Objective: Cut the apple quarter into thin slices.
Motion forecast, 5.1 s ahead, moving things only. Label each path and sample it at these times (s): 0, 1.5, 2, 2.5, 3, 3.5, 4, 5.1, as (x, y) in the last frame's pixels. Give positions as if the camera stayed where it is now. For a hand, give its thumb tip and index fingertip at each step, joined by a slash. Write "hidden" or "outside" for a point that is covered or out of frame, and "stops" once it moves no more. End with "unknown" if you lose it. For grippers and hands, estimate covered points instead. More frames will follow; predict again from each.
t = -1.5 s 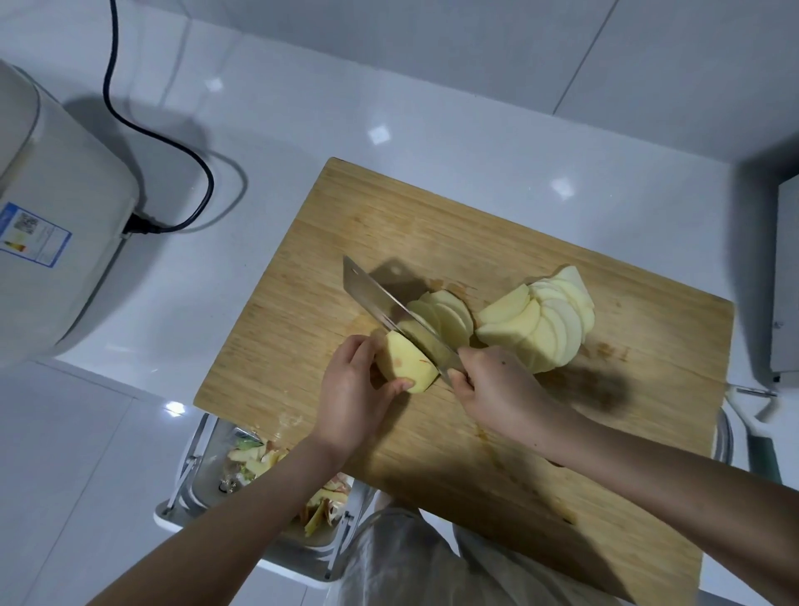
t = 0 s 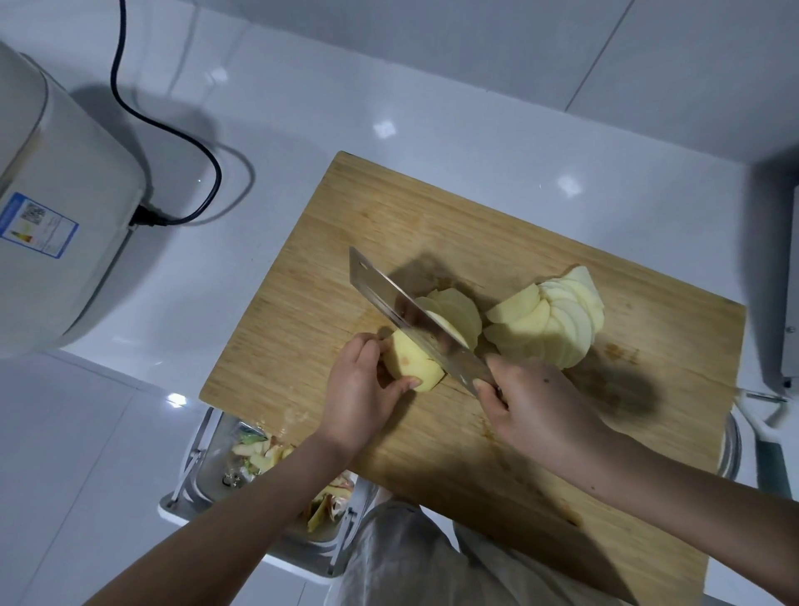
steel cleaver with wooden handle: (415, 321) (398, 319) (411, 326) (397, 324) (400, 320) (430, 355) (467, 360) (440, 340)
left hand: (416, 385)/(386, 347) (418, 384)/(385, 350) (415, 386)/(383, 354) (418, 383)/(383, 354) (411, 385)/(383, 352) (467, 367)/(434, 303) (477, 342)/(454, 296) (403, 360)/(391, 359)
right hand: (469, 375)/(474, 389) (440, 365)/(448, 378) (462, 379)/(469, 391) (448, 372)/(453, 383) (443, 368)/(449, 379) (472, 394)/(477, 376) (513, 391)/(509, 374) (484, 386)/(512, 419)

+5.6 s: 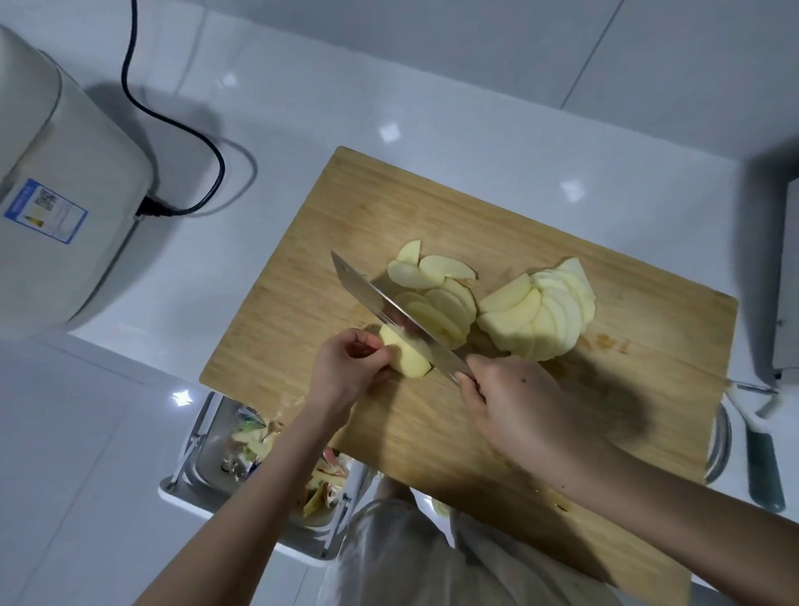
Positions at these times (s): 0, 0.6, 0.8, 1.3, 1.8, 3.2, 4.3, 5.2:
steel cleaver with wooden handle: (402, 322) (394, 319) (386, 318) (403, 320) (401, 322) (386, 319) (384, 312) (389, 316)
right hand: (456, 372)/(470, 394) (445, 360)/(451, 374) (431, 363)/(437, 373) (450, 367)/(456, 382) (451, 367)/(459, 384) (430, 358)/(436, 376) (422, 353)/(431, 372) (433, 361)/(451, 382)

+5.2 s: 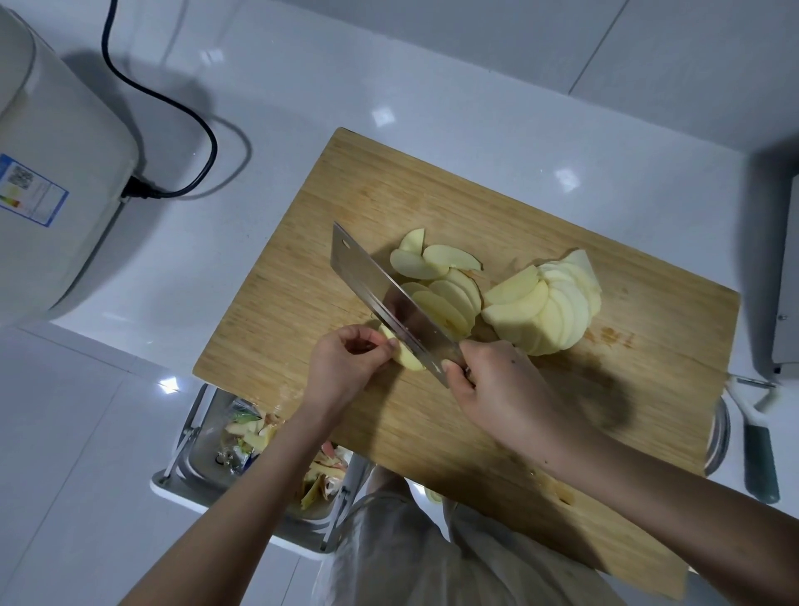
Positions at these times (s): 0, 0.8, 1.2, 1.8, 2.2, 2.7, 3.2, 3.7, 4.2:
steel cleaver with wooden handle: (396, 309) (397, 312) (396, 312) (384, 319) (402, 307) (451, 337) (453, 348) (514, 360) (663, 294)
peeled apple quarter: (403, 351) (401, 354) (400, 353) (395, 352) (404, 353) (417, 368) hidden hidden hidden
left hand: (399, 342)/(391, 343) (397, 345)/(392, 348) (394, 350)/(390, 348) (396, 350)/(390, 351) (401, 345)/(388, 347) (326, 245)/(324, 247) (522, 347)/(524, 314) (437, 284)/(418, 250) (399, 302)/(371, 298)
right hand: (440, 355)/(459, 377) (438, 366)/(453, 388) (439, 360)/(458, 382) (424, 361)/(435, 379) (440, 357)/(458, 382) (529, 409)/(532, 373) (528, 410)/(538, 381) (593, 432)/(597, 401) (651, 369)/(684, 360)

